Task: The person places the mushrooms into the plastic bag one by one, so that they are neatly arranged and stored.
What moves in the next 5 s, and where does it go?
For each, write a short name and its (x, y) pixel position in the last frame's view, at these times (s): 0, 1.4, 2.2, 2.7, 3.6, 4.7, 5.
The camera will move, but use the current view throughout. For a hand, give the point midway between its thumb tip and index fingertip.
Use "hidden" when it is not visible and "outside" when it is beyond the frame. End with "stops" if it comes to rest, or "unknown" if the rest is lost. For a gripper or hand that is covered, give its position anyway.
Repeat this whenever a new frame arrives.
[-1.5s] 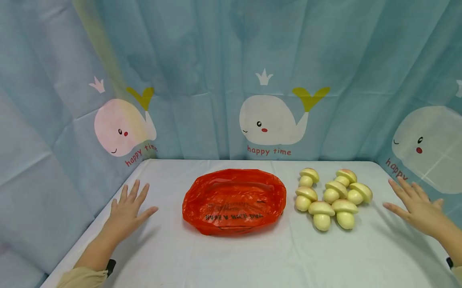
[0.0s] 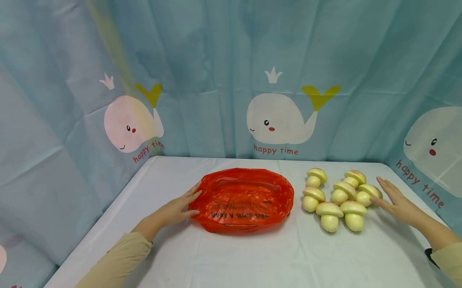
pale yellow toy mushroom: (367, 195) (366, 195) (372, 187) (368, 178) (345, 170) (301, 164) (289, 162)
right hand: (374, 187) (368, 189) (374, 179) (364, 169) (343, 164) (296, 160) (284, 159)

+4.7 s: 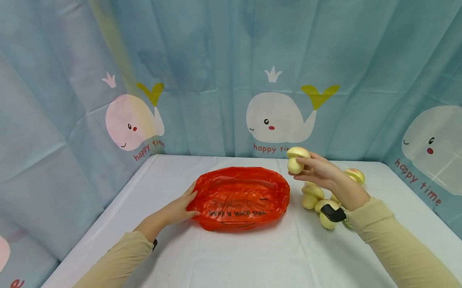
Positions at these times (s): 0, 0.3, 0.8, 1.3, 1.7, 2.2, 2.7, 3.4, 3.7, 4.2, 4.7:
pale yellow toy mushroom: (297, 159) (285, 158) (263, 168) (240, 177) (227, 184) (225, 184) (223, 183) (221, 182) (221, 182) (223, 183) (225, 184)
right hand: (292, 156) (280, 155) (257, 166) (234, 178) (225, 187) (223, 187) (221, 187) (221, 187) (220, 186) (222, 185) (233, 182)

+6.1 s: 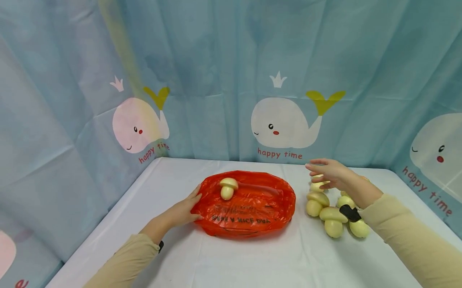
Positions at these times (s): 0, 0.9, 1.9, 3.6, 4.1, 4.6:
right hand: (306, 164) (346, 161) (373, 169) unknown

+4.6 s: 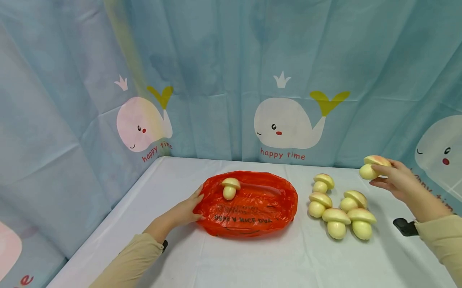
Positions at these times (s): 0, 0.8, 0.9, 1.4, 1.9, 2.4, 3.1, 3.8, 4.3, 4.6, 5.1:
pale yellow toy mushroom: hidden (347, 158) (343, 158) (329, 155) (314, 154) (297, 156) (273, 168) (254, 187) (252, 189) stops

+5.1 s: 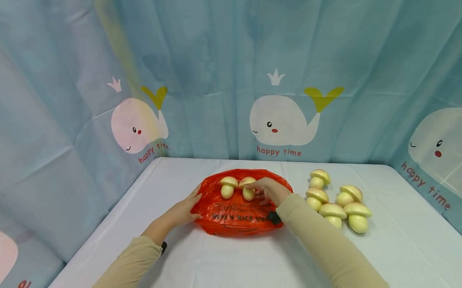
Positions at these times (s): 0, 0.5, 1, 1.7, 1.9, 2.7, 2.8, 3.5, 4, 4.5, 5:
right hand: (247, 189) (254, 186) (271, 174) (296, 167) (303, 166) (330, 167) (333, 168) (351, 180) (351, 186) (349, 189) (352, 182)

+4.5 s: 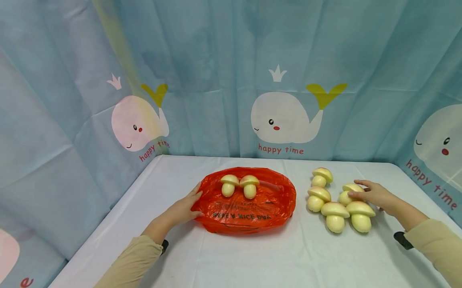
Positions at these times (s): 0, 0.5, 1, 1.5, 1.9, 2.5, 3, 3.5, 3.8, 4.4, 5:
pale yellow toy mushroom: (350, 194) (353, 188) (357, 177) (348, 170) (335, 166) (309, 163) (281, 169) (273, 176) (270, 179) (269, 184) (269, 189)
right hand: (352, 187) (355, 181) (359, 171) (350, 163) (332, 159) (304, 157) (278, 166) (269, 171) (267, 173) (267, 179) (265, 183)

